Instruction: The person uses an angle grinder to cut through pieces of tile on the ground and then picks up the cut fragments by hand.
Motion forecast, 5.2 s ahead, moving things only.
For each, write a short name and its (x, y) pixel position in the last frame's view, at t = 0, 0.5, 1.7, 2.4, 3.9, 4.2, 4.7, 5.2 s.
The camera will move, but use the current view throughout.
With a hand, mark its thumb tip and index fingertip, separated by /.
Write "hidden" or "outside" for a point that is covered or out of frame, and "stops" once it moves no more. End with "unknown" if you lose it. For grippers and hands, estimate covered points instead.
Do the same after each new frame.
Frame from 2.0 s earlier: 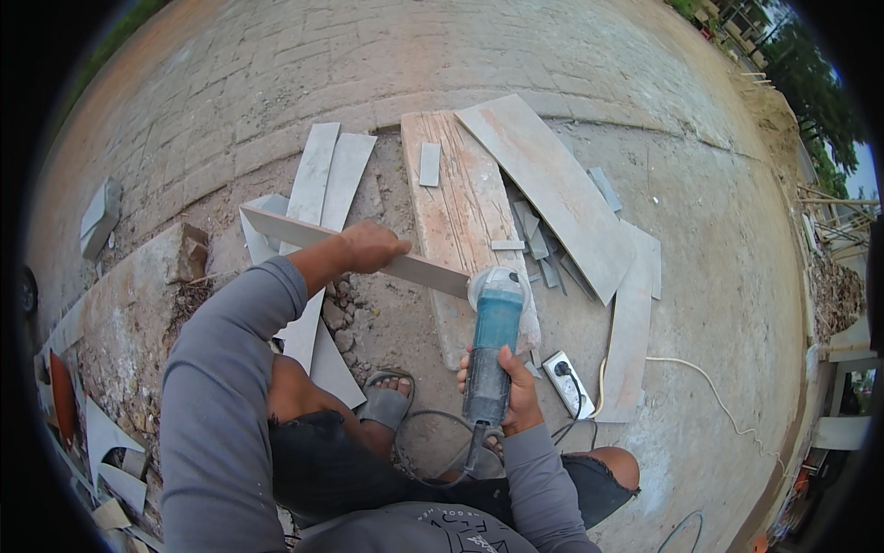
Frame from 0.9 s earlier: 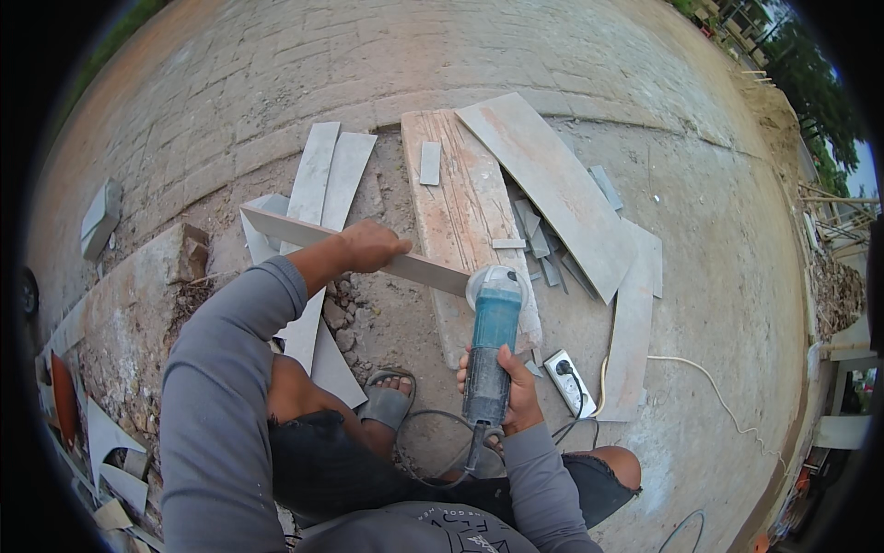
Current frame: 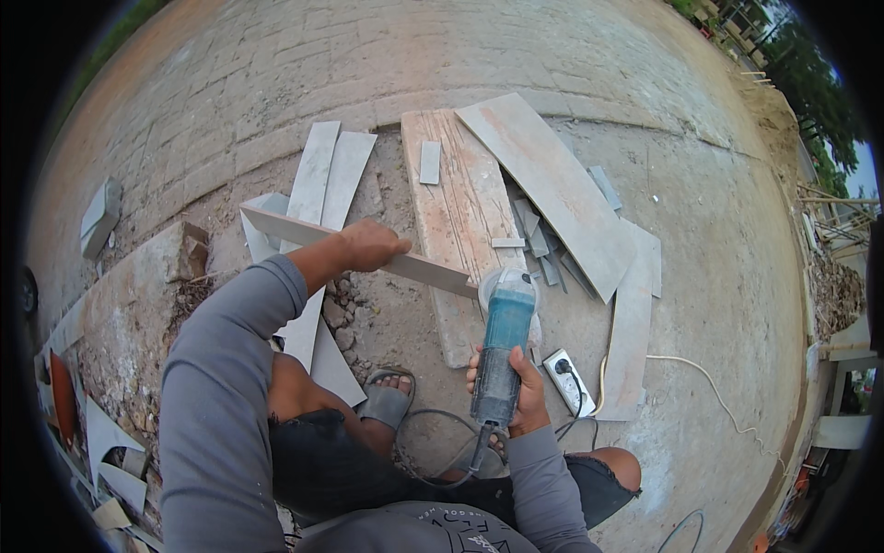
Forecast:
teal angle grinder: (504, 343) (493, 341) (553, 343) (561, 339) (630, 354) (638, 361) (649, 400) (645, 384)
long notched tile strip: (365, 249) (365, 249) (417, 229) (396, 85) (459, 255) (463, 256) (469, 260) (586, 231)
left hand: (385, 258)/(391, 251) (387, 259)/(393, 251) (384, 238)/(390, 223) (380, 103)/(370, 87) (405, 255)/(399, 273) (325, 188)/(314, 190) (341, 179)/(334, 185) (378, 111)/(376, 118)
right hand: (520, 349)/(480, 349) (508, 347)/(469, 349) (567, 351)/(529, 344) (576, 348)/(538, 340) (655, 373)/(609, 345) (660, 381)/(617, 350) (668, 424)/(633, 386) (659, 406)/(627, 374)

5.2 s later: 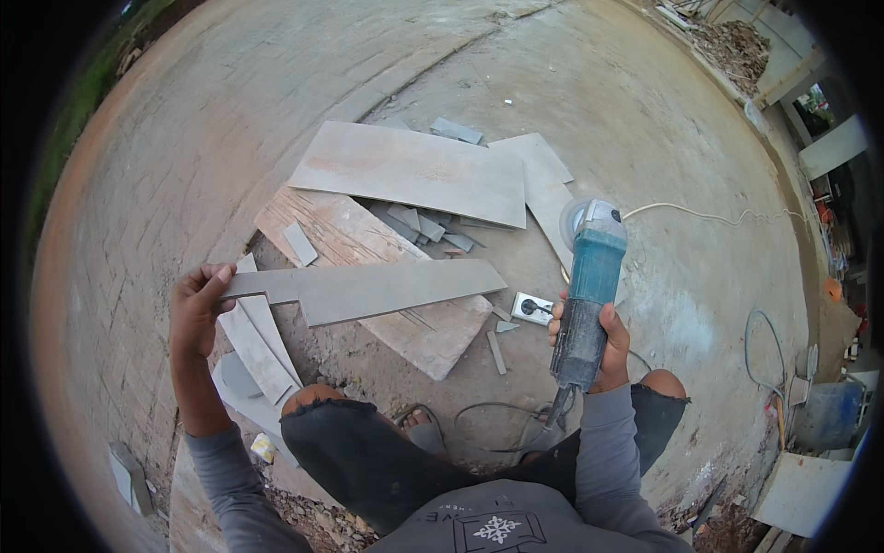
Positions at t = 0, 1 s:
teal angle grinder: (588, 293) (662, 279)
long notched tile strip: (376, 288) (552, 190)
left hand: (222, 269)/(226, 272) (566, 73)/(545, 81)
right hand: (612, 305)/(568, 294) (684, 307)/(630, 280)

